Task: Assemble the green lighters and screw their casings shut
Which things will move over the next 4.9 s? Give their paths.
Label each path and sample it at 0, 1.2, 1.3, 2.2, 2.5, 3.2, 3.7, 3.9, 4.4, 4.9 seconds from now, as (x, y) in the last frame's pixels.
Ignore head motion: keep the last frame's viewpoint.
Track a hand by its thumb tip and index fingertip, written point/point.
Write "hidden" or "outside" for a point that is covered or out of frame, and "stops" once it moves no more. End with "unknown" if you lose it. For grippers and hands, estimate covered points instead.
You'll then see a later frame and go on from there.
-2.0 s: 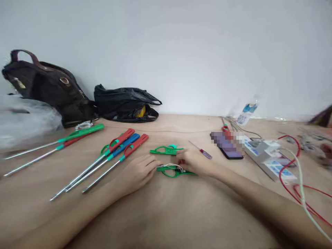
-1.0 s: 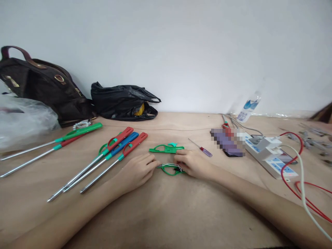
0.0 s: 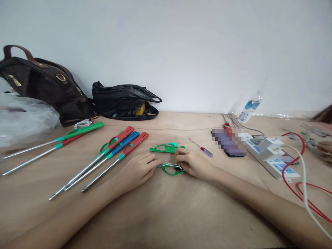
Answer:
left hand: (155, 165)/(161, 165) (165, 161)/(166, 167) (165, 161)/(166, 168) (167, 164)/(165, 170) (167, 167)/(167, 171) (158, 166)/(159, 170) (156, 165)/(154, 171) (157, 166)/(155, 172) (159, 167)/(157, 174) (163, 165)/(158, 171)
right hand: (180, 164)/(175, 170) (179, 163)/(174, 168) (179, 163)/(173, 168) (178, 163)/(177, 168) (181, 163)/(178, 169) (183, 168)/(183, 170) (183, 168)/(182, 170) (183, 168)/(183, 170) (183, 168)/(183, 171) (185, 169)/(183, 171)

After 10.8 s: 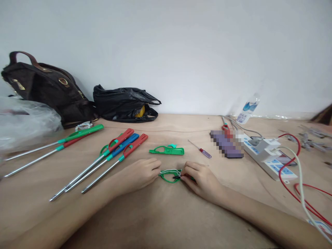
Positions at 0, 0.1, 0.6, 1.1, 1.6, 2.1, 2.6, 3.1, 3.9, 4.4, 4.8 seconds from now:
small teal lighter trigger: (172, 146) (172, 146) (172, 146) (173, 145) (173, 144) (172, 170) (171, 176) (174, 176) stops
left hand: (160, 172)/(155, 178) (160, 172)/(154, 178) (161, 173)/(157, 172) (172, 146)/(176, 148) (171, 144)/(175, 147) (170, 170)/(172, 170) (172, 174)/(171, 176) (174, 174)/(175, 176) (176, 172)/(175, 175) stops

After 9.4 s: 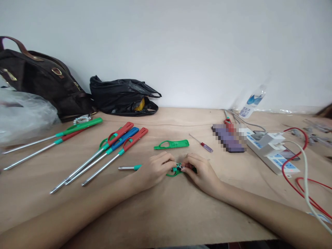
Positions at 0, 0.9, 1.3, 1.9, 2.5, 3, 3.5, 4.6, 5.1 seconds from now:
left hand: (172, 165)/(176, 169) (169, 162)/(172, 167) (168, 163)/(174, 170) (170, 173)/(173, 175) (170, 176)/(172, 177) (168, 170)/(173, 174) (163, 162)/(165, 168) (161, 160)/(163, 162) (159, 164)/(154, 171)
right hand: (183, 167)/(183, 170) (183, 167)/(183, 169) (182, 168)/(184, 172) (186, 168)/(184, 173) (184, 171)/(184, 165) (185, 169)/(176, 165) (184, 169)/(175, 167) stops

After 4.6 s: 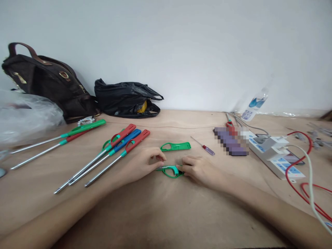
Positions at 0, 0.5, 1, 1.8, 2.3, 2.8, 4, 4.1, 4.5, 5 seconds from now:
green lighter casing half: (174, 147) (174, 147) (174, 147) (177, 150) (179, 164) (178, 169) stops
left hand: (164, 162)/(165, 164) (162, 166)/(156, 173) (160, 166)/(158, 173) (160, 165)/(158, 174) (160, 168)/(157, 169) (158, 168)/(159, 168) (163, 167)/(161, 170) stops
right hand: (182, 173)/(177, 171) (182, 172)/(177, 171) (184, 172)/(176, 172) (190, 143)/(186, 143) (187, 167)/(186, 163) (185, 171)/(183, 166) (184, 175)/(182, 163) (184, 174)/(185, 166) (183, 173)/(187, 168) (183, 173)/(185, 166)

